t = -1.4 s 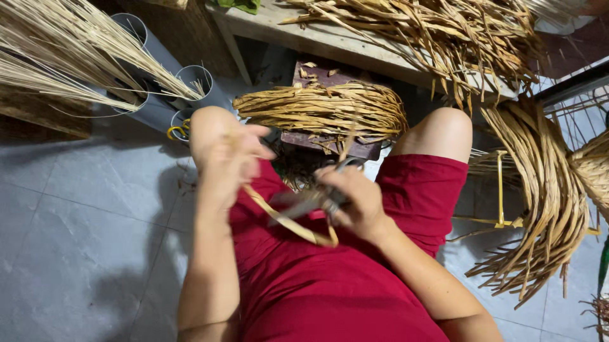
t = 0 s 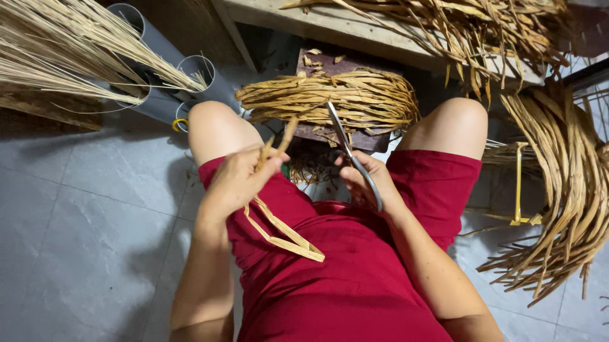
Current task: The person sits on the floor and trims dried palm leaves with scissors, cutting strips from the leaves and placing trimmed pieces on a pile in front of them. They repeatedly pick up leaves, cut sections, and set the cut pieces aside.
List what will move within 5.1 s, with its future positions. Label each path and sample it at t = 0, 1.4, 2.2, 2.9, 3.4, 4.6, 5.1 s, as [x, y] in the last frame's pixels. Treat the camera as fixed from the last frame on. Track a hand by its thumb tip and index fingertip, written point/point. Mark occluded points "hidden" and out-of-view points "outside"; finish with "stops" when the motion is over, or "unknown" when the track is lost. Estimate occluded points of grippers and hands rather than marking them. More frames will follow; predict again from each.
metal scissors: [350, 157] [390, 152] [385, 153] [386, 147] [393, 140] [377, 139] [385, 134]
dried leaf strip: hidden hidden hidden [292, 90] [337, 142] [340, 135] [359, 156]
right hand: [343, 171]/[340, 166] [385, 146]/[373, 144] [377, 147]/[369, 149] [376, 145]/[372, 149] [373, 138]/[378, 130] [361, 142]/[365, 133] [367, 136]/[371, 126]

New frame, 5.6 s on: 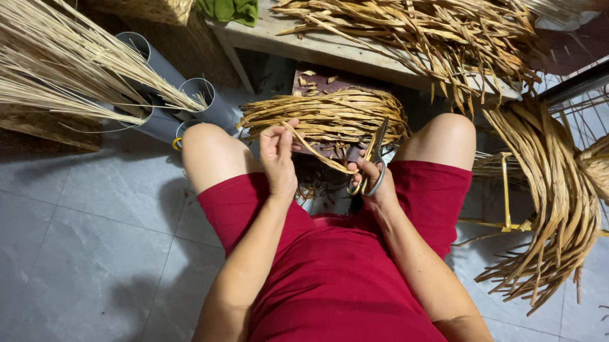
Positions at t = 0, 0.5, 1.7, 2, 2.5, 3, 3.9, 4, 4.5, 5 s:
metal scissors: [375, 159] [386, 181] [358, 177] [343, 182] [344, 180] [331, 179] [305, 241] [303, 244] [353, 207] [353, 179]
dried leaf strip: [328, 161] [326, 172] [322, 176] [325, 181] [325, 178] [302, 176] [307, 169] [297, 164] [271, 160] [297, 178]
left hand: [288, 132]/[286, 128] [283, 137]/[284, 129] [311, 159]/[313, 156] [316, 163]/[316, 162] [317, 163]/[318, 162] [256, 156]/[263, 150] [309, 148]/[323, 139] [300, 143]/[313, 132] [278, 142]/[293, 134] [294, 184]/[310, 179]
right hand: [361, 160]/[361, 153] [371, 185]/[371, 175] [338, 201]/[357, 164] [326, 208]/[346, 166] [327, 204]/[340, 170] [327, 195]/[332, 172] [308, 240]/[301, 224] [308, 245]/[301, 230] [336, 227]/[334, 193] [346, 202]/[339, 180]

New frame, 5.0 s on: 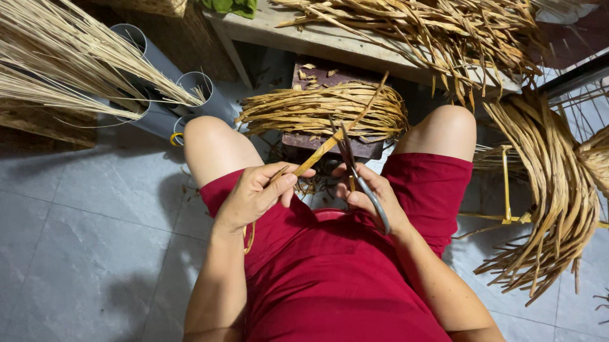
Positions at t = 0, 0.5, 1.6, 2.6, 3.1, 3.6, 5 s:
metal scissors: [353, 173] [352, 172] [369, 173] [370, 174] [377, 166] [395, 165] [378, 174]
dried leaf strip: [297, 172] [272, 208] hidden hidden hidden hidden hidden
dried leaf strip: hidden hidden hidden hidden [343, 175] [368, 196] [355, 209]
left hand: [294, 178]/[310, 173] [275, 163]/[277, 147] outside [296, 106]/[294, 103] [353, 178]/[356, 174] [355, 225]/[350, 219] [329, 234]/[341, 192]
right hand: [346, 197]/[339, 174] [349, 180]/[339, 182] [365, 169]/[354, 169] [363, 172]/[354, 175] [364, 167]/[362, 163] [385, 164]/[383, 160] [362, 178]/[363, 170]

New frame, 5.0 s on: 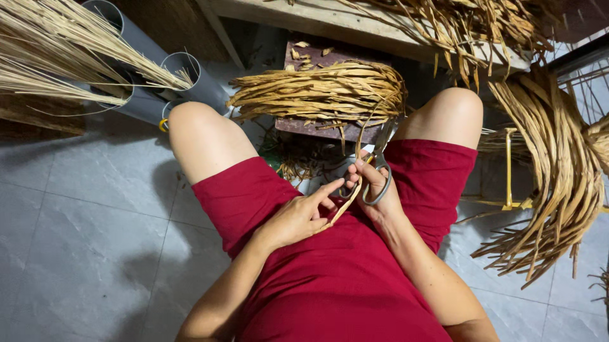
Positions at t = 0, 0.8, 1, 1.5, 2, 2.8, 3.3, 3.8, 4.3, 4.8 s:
metal scissors: [377, 158] [370, 161] [367, 161] [361, 169] [350, 169] [330, 168] [330, 170] [320, 167] [327, 170] [294, 220]
dried leaf strip: [352, 195] [353, 205] [347, 187] [319, 173] [323, 177] [315, 174] [312, 174] [299, 181] [270, 212] [295, 164]
left hand: [326, 221]/[338, 178] [345, 239]/[360, 232] [331, 190]/[340, 175] [298, 147]/[303, 135] [309, 153]/[303, 145] [298, 157]/[302, 148] [299, 157]/[302, 151] [254, 164]/[258, 157] [219, 130]/[231, 125] [298, 133]/[311, 125]
right hand: [359, 162]/[361, 154] [355, 163]/[356, 155] [350, 165]/[347, 161] [354, 186]/[355, 172] [337, 200]/[349, 157] [317, 201]/[331, 150] [320, 198]/[332, 158] [329, 180]/[326, 155] [333, 177]/[332, 155] [309, 224]/[290, 205]

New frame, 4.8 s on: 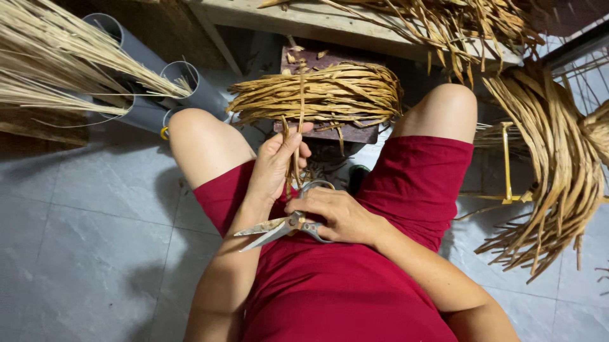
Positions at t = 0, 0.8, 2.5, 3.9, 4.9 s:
metal scissors: [295, 221] [336, 165] [371, 157] [364, 150] [361, 136]
dried leaf strip: [294, 166] [263, 235] hidden hidden hidden
dried leaf strip: hidden hidden hidden [314, 135] [287, 157]
left hand: [296, 135]/[308, 128] [286, 178]/[296, 177] outside [288, 108]/[281, 92] [275, 165]/[288, 152]
right hand: [309, 224]/[290, 207] [331, 184]/[327, 173] [370, 155]/[358, 153] [347, 162]/[351, 148] [353, 153]/[350, 130]

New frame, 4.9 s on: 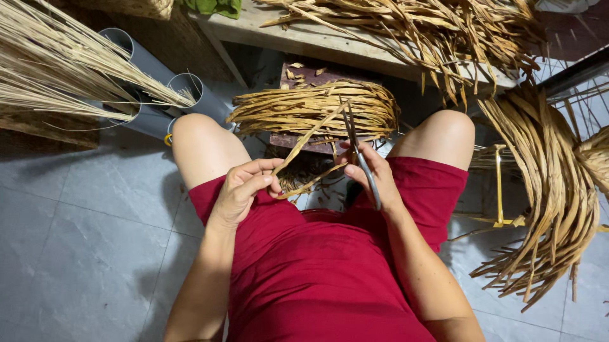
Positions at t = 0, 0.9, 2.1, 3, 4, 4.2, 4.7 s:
metal scissors: [355, 152] [363, 154] [336, 153] [326, 180] [361, 159] [358, 160] [356, 161]
dried leaf strip: [281, 169] [261, 151] [190, 185] [129, 129] hidden hidden hidden
left hand: [268, 176]/[282, 164] [246, 158]/[258, 148] [125, 154]/[118, 136] [100, 120]/[99, 116] [322, 17]/[318, 19] [279, 86]/[277, 87] [280, 109]/[278, 107]
right hand: [345, 168]/[345, 146] [352, 166]/[349, 157] [328, 167]/[325, 150] [315, 186]/[320, 182] [352, 161]/[348, 161] [349, 162]/[346, 162] [347, 164]/[344, 166]

